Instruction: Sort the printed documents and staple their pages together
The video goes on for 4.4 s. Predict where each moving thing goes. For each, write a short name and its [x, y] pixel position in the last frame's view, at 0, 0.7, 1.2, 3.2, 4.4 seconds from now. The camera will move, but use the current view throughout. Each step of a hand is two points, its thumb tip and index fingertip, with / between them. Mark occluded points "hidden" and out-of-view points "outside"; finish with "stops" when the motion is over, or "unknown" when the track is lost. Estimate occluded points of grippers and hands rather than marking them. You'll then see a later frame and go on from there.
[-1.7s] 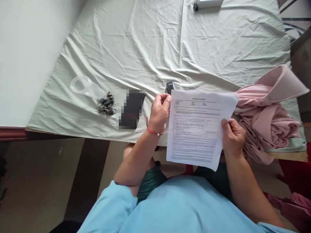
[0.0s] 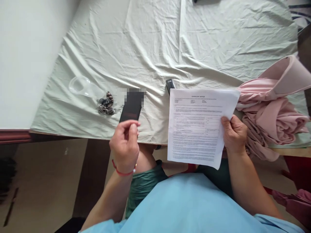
left hand: [134, 125]/[137, 124] [135, 174]/[136, 174] [137, 164]/[132, 160] [106, 153]/[110, 152] [233, 162]/[225, 168]

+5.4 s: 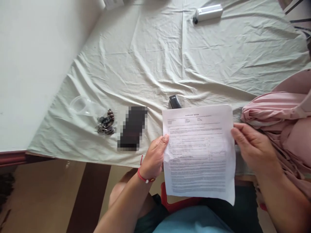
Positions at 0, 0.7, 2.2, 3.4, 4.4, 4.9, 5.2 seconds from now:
stack of printed documents: [199, 154] [201, 163] [216, 164] [219, 165] [220, 165] [219, 171] [210, 173]
left hand: [172, 134]/[180, 135] [181, 140]/[188, 147] [182, 135]/[179, 144] [175, 125]/[177, 133] [174, 126]/[177, 133] [176, 128]/[176, 136] [181, 133]/[179, 139]
right hand: [229, 130]/[225, 129] [200, 117]/[194, 118] [190, 119]/[189, 124] [187, 116]/[189, 122] [194, 127]/[174, 119] [195, 125]/[184, 113] [235, 128]/[241, 107]

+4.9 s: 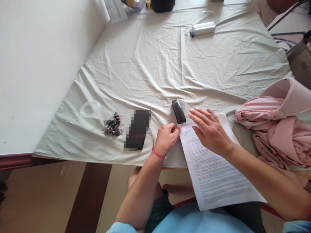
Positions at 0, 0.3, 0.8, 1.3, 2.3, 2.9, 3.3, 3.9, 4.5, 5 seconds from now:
stack of printed documents: [217, 166] [209, 167] [213, 150] [200, 129] [198, 123] [199, 122] [203, 120] [204, 117] [201, 120] [200, 124]
left hand: [177, 129]/[178, 136] [183, 132]/[181, 138] [176, 120]/[176, 127] [179, 120]/[186, 123] [179, 125]/[182, 125] [177, 122]/[178, 126] [177, 123]/[178, 126] [177, 123]/[180, 125] [174, 121]/[175, 124] [178, 123]/[176, 121]
right hand: [195, 126]/[185, 115] [230, 127]/[233, 109] [233, 129]/[230, 123] [219, 107]/[218, 102] [216, 112]/[219, 109] [218, 110]/[222, 110] [224, 106]/[228, 105] [226, 107]/[229, 105] [221, 108]/[225, 108] [217, 110]/[217, 107]

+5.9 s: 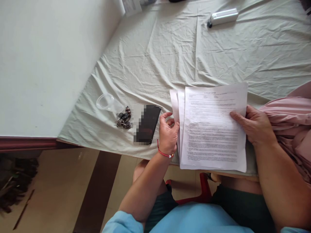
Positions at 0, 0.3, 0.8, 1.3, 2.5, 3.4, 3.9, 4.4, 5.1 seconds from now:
left hand: [184, 120]/[172, 114] [181, 117]/[179, 120] [187, 121]/[181, 125] [186, 120]/[180, 119] [190, 124]/[188, 125] [187, 121]/[187, 127] [186, 121]/[184, 122] [188, 125]/[187, 120] [179, 120]/[178, 121]
right hand: [230, 112]/[230, 107] [230, 112]/[230, 106] [230, 111]/[231, 107] [232, 111]/[233, 109] [231, 114]/[228, 107] [231, 111]/[231, 104] [236, 110]/[230, 107] [235, 113]/[234, 107] [233, 113]/[233, 108]

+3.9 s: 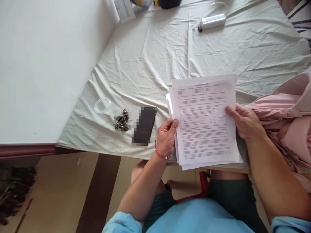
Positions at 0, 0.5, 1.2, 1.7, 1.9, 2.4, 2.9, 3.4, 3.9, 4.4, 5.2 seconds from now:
stack of printed documents: [205, 122] [207, 125] [207, 125] [208, 122] [207, 123] [206, 122] [210, 119] [212, 115] [207, 121] [206, 122] [210, 119]
left hand: [179, 120]/[179, 122] [182, 124]/[181, 119] [173, 120]/[173, 121] [168, 118]/[162, 115] [168, 118]/[163, 115] [176, 119]/[174, 121] [174, 119]/[171, 125] [171, 120]/[167, 119] [174, 119]/[177, 120] [178, 120]/[175, 124] [176, 122]/[171, 125]
right hand: [225, 107]/[221, 105] [224, 110]/[224, 105] [224, 110]/[224, 106] [228, 108]/[230, 103] [225, 109]/[226, 105] [225, 109]/[225, 103] [231, 106]/[235, 100] [234, 106]/[237, 100] [225, 109]/[226, 103] [225, 108]/[227, 102] [230, 107]/[233, 103]

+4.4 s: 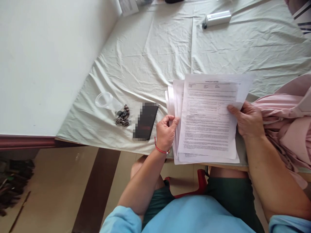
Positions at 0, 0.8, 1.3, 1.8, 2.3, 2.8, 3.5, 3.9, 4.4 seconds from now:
stack of printed documents: [208, 119] [212, 116] [212, 117] [211, 117] [210, 117] [210, 115] [209, 116] [212, 113] [209, 121]
left hand: [180, 117]/[176, 121] [178, 118]/[172, 121] [171, 113]/[166, 109] [174, 113]/[167, 112] [179, 116]/[166, 111] [174, 118]/[163, 108] [181, 118]/[178, 121] stops
right hand: [227, 106]/[230, 100] [233, 105]/[236, 101] [232, 105]/[236, 103] [232, 105]/[235, 103] [230, 105]/[233, 103] [231, 104]/[234, 103] [229, 105]/[231, 102] [237, 101]/[238, 100] [227, 106]/[233, 102]

